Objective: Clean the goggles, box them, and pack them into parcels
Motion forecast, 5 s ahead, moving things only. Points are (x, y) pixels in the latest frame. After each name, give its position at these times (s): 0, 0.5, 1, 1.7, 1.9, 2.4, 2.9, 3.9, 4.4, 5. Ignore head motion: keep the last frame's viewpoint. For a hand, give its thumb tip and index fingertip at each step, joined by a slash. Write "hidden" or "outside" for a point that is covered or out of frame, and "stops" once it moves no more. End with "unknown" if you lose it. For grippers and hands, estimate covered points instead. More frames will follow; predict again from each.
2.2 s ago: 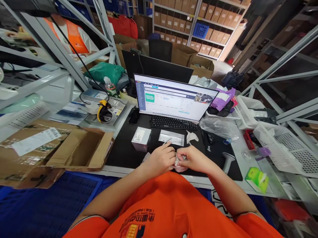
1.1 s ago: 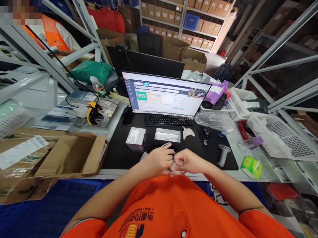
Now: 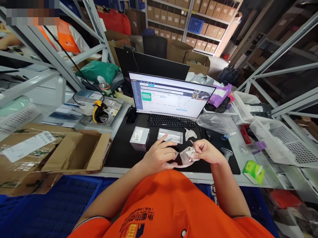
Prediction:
white-framed tinted goggles: (178, 162) (171, 148) (175, 148) (172, 136) (171, 140) (171, 139) (171, 139) (173, 151) (177, 166) (175, 167)
white cleaning wipe: (188, 155) (204, 144) (177, 143) (178, 132) (175, 134) (177, 134) (178, 136) (198, 137) (178, 159) (181, 164)
left hand: (177, 161)/(173, 161) (172, 148)/(169, 150) (176, 150)/(174, 146) (172, 146)/(172, 143) (171, 142)/(170, 143) (170, 147)/(171, 145) (171, 150)/(171, 149) (167, 152)/(171, 151) (173, 159)/(176, 161) (171, 161)/(171, 166)
right hand: (192, 156)/(203, 152) (209, 144)/(214, 151) (175, 145)/(186, 151) (176, 128)/(185, 136) (172, 134)/(182, 144) (174, 129)/(184, 136) (175, 132)/(183, 136) (198, 136)/(197, 138) (185, 161)/(189, 161) (186, 165)/(190, 162)

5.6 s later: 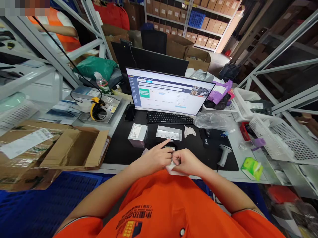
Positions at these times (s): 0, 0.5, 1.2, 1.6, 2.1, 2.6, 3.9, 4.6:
white-framed tinted goggles: (169, 165) (172, 160) (171, 162) (174, 163) (175, 151) (165, 145) (171, 147) (171, 150)
white cleaning wipe: (171, 166) (181, 158) (172, 157) (182, 159) (187, 150) (173, 156) (177, 144) (183, 154)
left hand: (167, 159)/(168, 163) (165, 159)/(164, 160) (169, 156)/(169, 159) (168, 159)/(168, 160) (169, 153)/(166, 132) (166, 143)/(163, 137) (168, 152)/(173, 135) (166, 152)/(171, 144)
right hand: (176, 168)/(180, 164) (181, 164)/(191, 156) (174, 162)/(181, 159) (182, 166)/(194, 157) (186, 155)/(201, 153) (176, 161)/(187, 165) (179, 139)/(190, 144) (186, 157)/(192, 155)

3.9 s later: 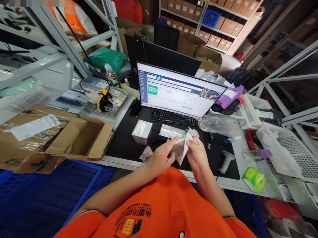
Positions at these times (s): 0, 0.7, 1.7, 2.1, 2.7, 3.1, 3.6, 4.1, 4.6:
white-framed tinted goggles: (176, 149) (175, 151) (179, 151) (178, 147) (179, 157) (165, 146) (172, 138) (186, 147) (182, 160)
white cleaning wipe: (182, 147) (188, 156) (179, 154) (185, 144) (189, 142) (195, 149) stops
left hand: (172, 153)/(179, 137) (170, 152)/(175, 146) (176, 157)/(178, 151) (172, 154)/(174, 155) (171, 157)/(172, 160) (166, 147)/(163, 147) (174, 139)/(173, 135) (161, 158)/(160, 152) (167, 151)/(166, 156)
right hand: (185, 141)/(195, 147) (190, 160)/(196, 160) (181, 155)/(190, 159) (184, 141)/(193, 147) (191, 133)/(191, 134) (195, 148)/(200, 149) (179, 147)/(175, 146) (198, 153)/(195, 155) (198, 162)/(194, 162)

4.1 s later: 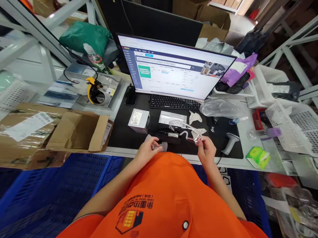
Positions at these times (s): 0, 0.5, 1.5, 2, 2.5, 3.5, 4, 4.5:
white-framed tinted goggles: (187, 134) (182, 148) (176, 151) (193, 141) (203, 146) (187, 145) (187, 147) (182, 147)
grey drawstring pouch: (157, 143) (157, 143) (157, 143) (152, 146) (155, 143) (176, 150) (174, 150) (178, 150)
left hand: (161, 147)/(160, 140) (166, 140)/(166, 145) (168, 154)/(169, 153) (164, 152)/(163, 153) (165, 149)/(163, 147) (175, 149)/(177, 154) (173, 146)/(175, 152) (179, 148)/(179, 153)
right hand: (200, 140)/(196, 142) (199, 150)/(196, 149) (186, 154)/(185, 155) (204, 148)/(202, 146) (214, 150)/(212, 148) (203, 144)/(199, 144) (199, 146)/(195, 145) (185, 145)/(182, 146)

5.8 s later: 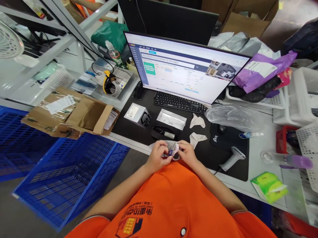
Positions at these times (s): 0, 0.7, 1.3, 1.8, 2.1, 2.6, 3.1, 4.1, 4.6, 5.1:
grey drawstring pouch: (168, 149) (174, 151) (186, 154) (185, 154) (186, 154) (192, 133) (162, 139) (169, 139) (168, 139) hidden
black zippered goggle case: (164, 134) (164, 134) (164, 134) (164, 134) (165, 135) (169, 140) (170, 142) (169, 143) (169, 143) (165, 140)
left hand: (170, 154)/(166, 154) (169, 147)/(163, 154) (167, 155)/(164, 158) (181, 149)/(180, 151) (164, 141)/(165, 135) (161, 148)/(164, 149) (163, 150)/(164, 148) (163, 147)/(168, 134) (163, 145)/(169, 132) (156, 147)/(153, 133)
right hand: (176, 147)/(174, 151) (180, 152)/(179, 151) (222, 146)/(222, 149) (186, 164)/(186, 145) (189, 160)/(188, 149) (193, 140)/(196, 128) (164, 140)/(163, 139) (175, 151)/(172, 138) (173, 150)/(169, 141) (172, 148)/(170, 133)

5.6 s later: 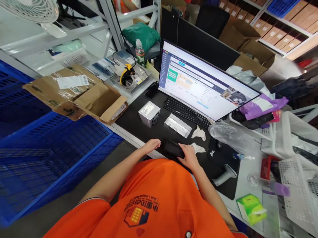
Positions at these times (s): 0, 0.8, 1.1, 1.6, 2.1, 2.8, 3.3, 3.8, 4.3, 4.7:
black zippered goggle case: (172, 149) (171, 150) (176, 155) (172, 148) (169, 151) (171, 154) (172, 153) (179, 150) (189, 150) (195, 153)
left hand: (161, 141)/(159, 147) (166, 143)/(162, 147) (179, 145)/(176, 148) (167, 139)/(168, 142) (171, 141)/(170, 145) (171, 150)/(172, 150) (170, 148)/(170, 150) (168, 150)/(167, 145) (184, 159)/(191, 140) (185, 163)/(195, 141)
right hand: (179, 157)/(178, 144) (179, 158)/(178, 144) (178, 156)/(177, 143) (176, 155)/(178, 141) (170, 144)/(170, 142) (172, 146)/(169, 147) (174, 146)/(170, 147) (196, 151)/(191, 150) (208, 149)/(201, 147) (220, 139)/(212, 140)

